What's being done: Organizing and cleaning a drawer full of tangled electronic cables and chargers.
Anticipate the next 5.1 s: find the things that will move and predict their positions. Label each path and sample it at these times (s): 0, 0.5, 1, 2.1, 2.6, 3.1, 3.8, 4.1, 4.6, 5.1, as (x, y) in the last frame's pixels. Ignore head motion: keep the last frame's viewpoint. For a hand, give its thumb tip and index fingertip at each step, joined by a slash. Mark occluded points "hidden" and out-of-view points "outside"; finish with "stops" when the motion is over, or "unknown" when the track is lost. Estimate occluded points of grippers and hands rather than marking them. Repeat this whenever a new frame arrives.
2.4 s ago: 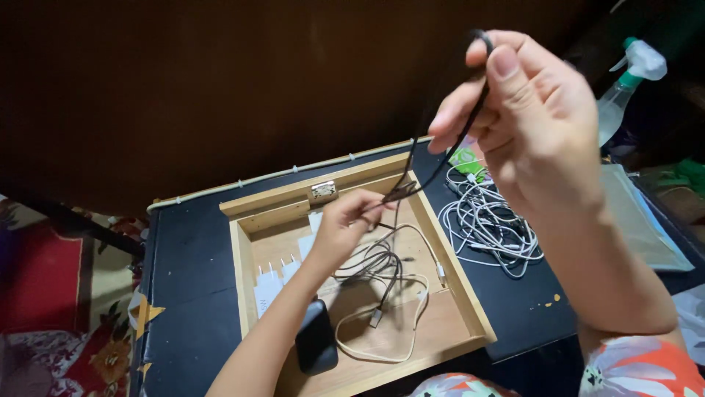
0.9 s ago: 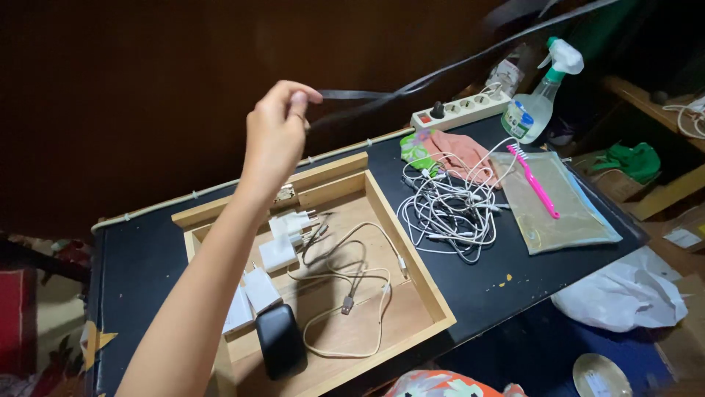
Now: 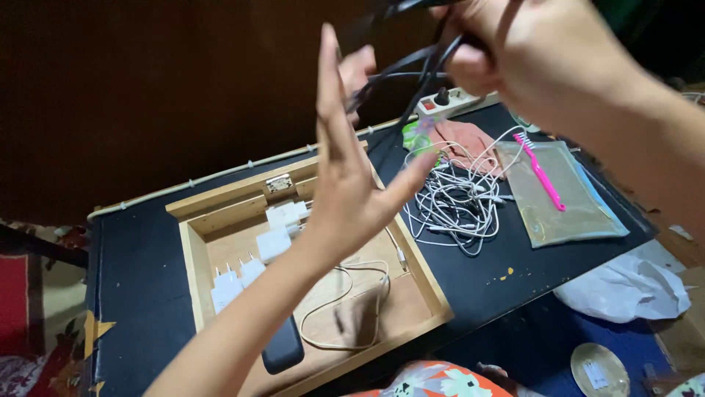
black USB cable: (413, 72) (351, 92) (622, 7) (464, 163) stops
cream USB cable: (352, 300) (352, 300) (352, 300) (352, 300) (348, 192) (375, 115) (552, 45) (466, 159) (463, 149) (463, 149)
white square charger: (273, 244) (273, 244) (273, 244) (273, 244) (273, 244) (273, 244) (278, 238) (280, 242) (284, 245) (328, 218)
left hand: (418, 149)/(341, 65) (310, 148)/(297, 161) outside (281, 201)/(294, 191) (304, 214)/(343, 215) (355, 91)/(388, 95) (294, 248)/(277, 214) (289, 273)/(278, 221) (287, 261)/(276, 223) (323, 245)/(309, 189)

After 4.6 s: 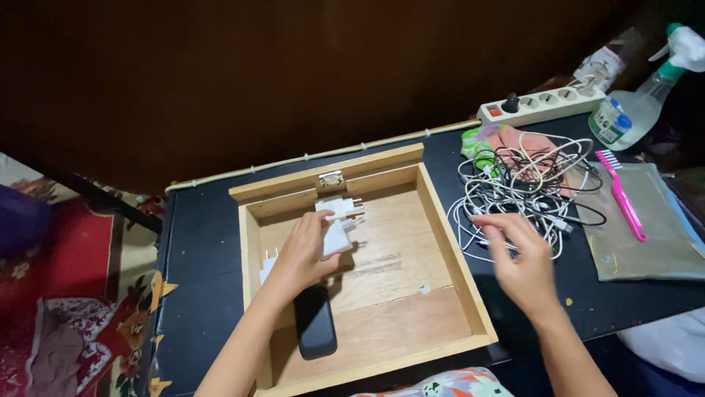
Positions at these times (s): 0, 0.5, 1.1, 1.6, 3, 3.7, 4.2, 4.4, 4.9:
white square charger: (335, 238) (383, 218) (440, 147) (440, 150) (433, 152) stops
off-white charger: (335, 208) (335, 208) (347, 209) (350, 211) (497, 144) (469, 149) stops
white rectangular charger: (305, 277) (305, 277) (305, 277) (305, 277) (305, 277) (305, 277) (305, 277) (301, 279) (413, 170)
pink and green cloth: (509, 152) (509, 152) (509, 152) (509, 152) (509, 152) (527, 169) (534, 157) stops
left hand: (335, 254)/(330, 216) (374, 245)/(368, 188) (347, 237)/(338, 198) (351, 231)/(341, 199) (345, 225)/(342, 210) (336, 223)/(328, 211) (281, 202)/(290, 205) (271, 197)/(286, 200) (289, 199)/(298, 202)
right hand: (491, 226)/(481, 216) (390, 240)/(383, 195) (439, 158)/(445, 134) (435, 156)/(442, 126) (496, 156)/(509, 137) (509, 169)/(521, 148) (397, 190)/(383, 173) (315, 296)/(294, 264) (404, 192)/(407, 155)

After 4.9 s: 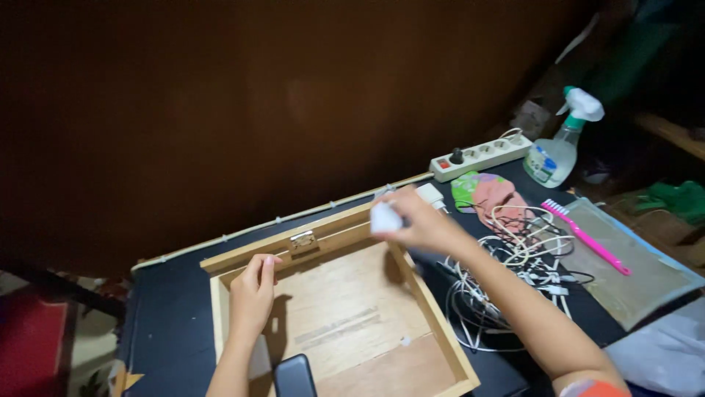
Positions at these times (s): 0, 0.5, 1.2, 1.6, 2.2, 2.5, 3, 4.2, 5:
white rectangular charger: (386, 217) (434, 221) (442, 225) stops
white rounded charger: (260, 357) (260, 357) (262, 344) (417, 243) (483, 218) (492, 219) (480, 214) stops
black power bank: (294, 378) (294, 378) (294, 378) (294, 378) (306, 375) (311, 374) (318, 372) (477, 187) (482, 182)
pink and green cloth: (488, 198) (488, 198) (488, 198) (488, 198) (565, 168) (579, 176) (565, 176) (574, 174) (547, 176)
left hand: (269, 258)/(278, 261) (297, 284)/(286, 278) (252, 375)/(262, 328) (397, 289)/(420, 237) (474, 228)/(485, 209) (490, 234)/(500, 204) (314, 365)/(320, 331) (466, 177)/(462, 178) (366, 223)/(369, 215)
right hand: (380, 239)/(378, 205) (430, 235)/(433, 205) (531, 249)/(530, 238) (516, 200)/(514, 187) (570, 179)/(578, 166) (595, 175)/(607, 161) (578, 175)/(585, 165) (581, 178)/(589, 172) (567, 178)/(581, 157)

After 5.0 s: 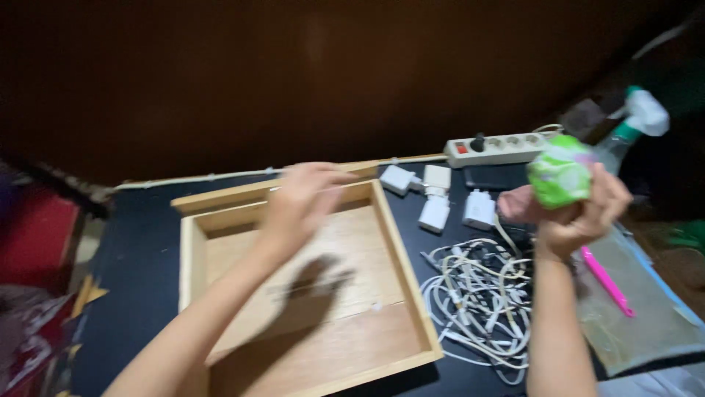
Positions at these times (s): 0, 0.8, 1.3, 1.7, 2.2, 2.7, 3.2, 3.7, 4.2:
pink and green cloth: (551, 182) (266, 276) (261, 333) (219, 286) (220, 280) (283, 253) (232, 343) (204, 312) (225, 375)
wooden drawer: (303, 285) (300, 295) (291, 288) (288, 291) (288, 288) (292, 282) (291, 281) (284, 284) (291, 285)
left hand: (336, 192)/(342, 184) (194, 262)/(212, 253) (188, 260)/(210, 256) (187, 261)/(208, 253) stops
right hand: (572, 188)/(595, 167) (264, 290)/(250, 255) (282, 349)/(267, 309) (218, 301)/(221, 262) (209, 281)/(208, 246) (274, 250)/(292, 219) (270, 366)/(241, 336) (199, 320)/(198, 280) (240, 396)/(209, 396)

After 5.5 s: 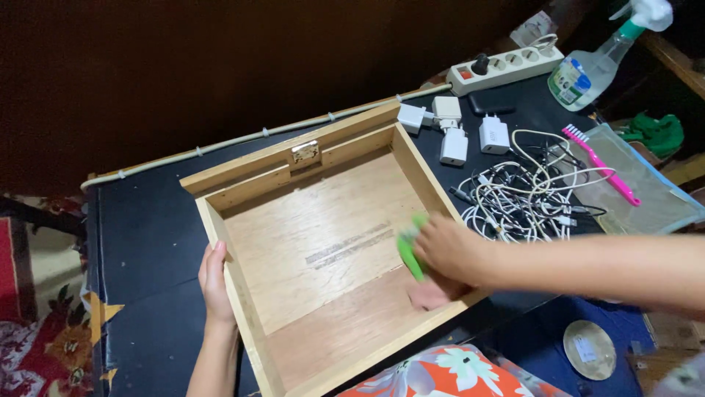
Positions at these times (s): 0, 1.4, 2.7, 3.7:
pink and green cloth: (424, 265) (261, 283) (425, 305) (333, 231)
wooden drawer: (336, 251) (354, 252) (342, 251) (341, 247)
left hand: (217, 243)/(237, 237) (219, 245)/(231, 224) (234, 248)/(210, 213) (230, 254)/(208, 220)
right hand: (435, 264)/(417, 236) (233, 234)/(228, 207) (420, 313)/(405, 323) (327, 224)/(311, 215)

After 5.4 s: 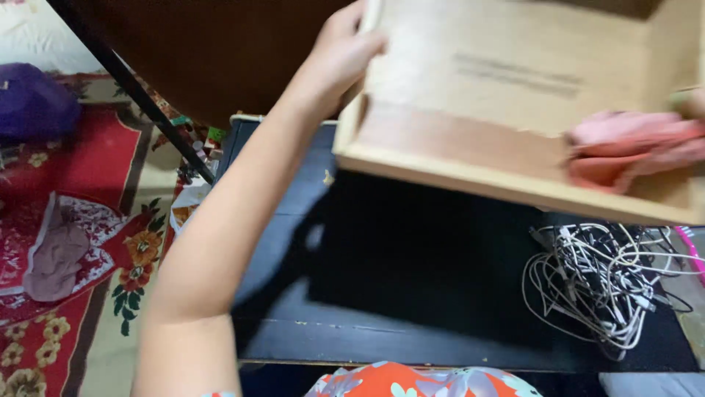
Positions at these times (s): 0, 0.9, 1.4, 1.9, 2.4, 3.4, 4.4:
cream USB cable: (639, 254) (639, 254) (639, 254) (639, 254) (639, 254) (631, 276) outside
pink and green cloth: (637, 149) (406, 225) (441, 215) (559, 272) outside (659, 354) outside
wooden drawer: (529, 88) (337, 193) (331, 195) stops
tangled pile of cables: (595, 281) (595, 281) (595, 281) (595, 281) (625, 317) (538, 269) (562, 266)
left hand: (381, 44)/(395, 21) (252, 196)/(251, 176) (346, 203)/(324, 162) (520, 306)/(520, 243) (606, 376)/(639, 348) (487, 268)/(504, 259) (513, 278)/(519, 245)
right hand: (636, 122)/(639, 128) (419, 191)/(428, 195) (474, 187)/(460, 185) (569, 261)/(576, 254) outside (662, 300)/(647, 296) outside

